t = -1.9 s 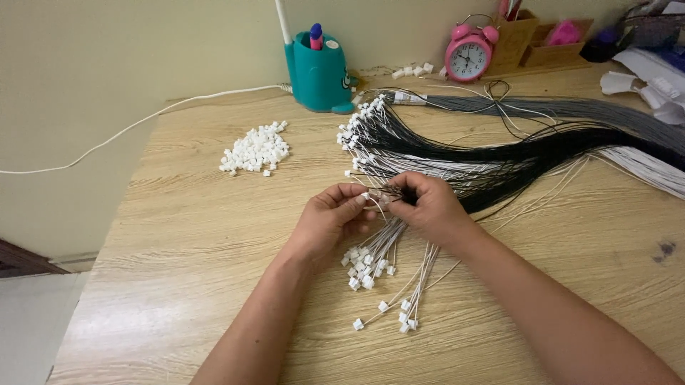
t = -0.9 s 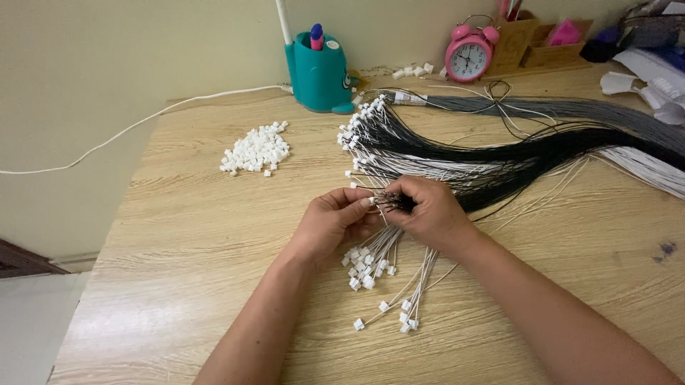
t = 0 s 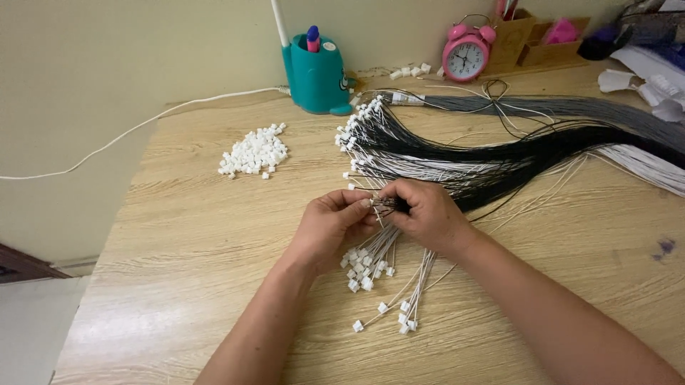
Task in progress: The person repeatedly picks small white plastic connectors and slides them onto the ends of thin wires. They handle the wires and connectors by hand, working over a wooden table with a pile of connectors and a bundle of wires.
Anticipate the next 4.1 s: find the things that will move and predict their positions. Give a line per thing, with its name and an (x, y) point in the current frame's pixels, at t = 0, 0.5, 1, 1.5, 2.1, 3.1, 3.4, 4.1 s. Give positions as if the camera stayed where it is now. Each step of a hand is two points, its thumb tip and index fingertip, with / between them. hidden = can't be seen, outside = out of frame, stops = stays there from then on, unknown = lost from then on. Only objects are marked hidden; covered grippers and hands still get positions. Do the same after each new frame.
bundle of black wires: (496, 186) (495, 186) (496, 184) (495, 186) (500, 185) (510, 186) (509, 189) (504, 189)
bunch of white wires with connectors: (372, 257) (373, 256) (373, 255) (373, 255) (377, 260) (387, 270) (389, 268) (394, 273)
single wire with white connector: (371, 202) (372, 200) (373, 195) (355, 186) hidden (350, 184) stops
left hand: (369, 205)/(371, 200) (369, 203)/(371, 197) (371, 199)/(371, 194) (351, 188)/(353, 184) (366, 199)/(367, 194) (379, 218)/(376, 211) (376, 214)/(376, 208) (381, 257)/(373, 255)
right hand: (383, 216)/(379, 199) (389, 210)/(381, 199) (384, 203)/(378, 198) (387, 222)/(368, 208) (382, 235)/(375, 232) (379, 219)/(384, 225) (382, 211)/(385, 213) (380, 204)/(383, 211)

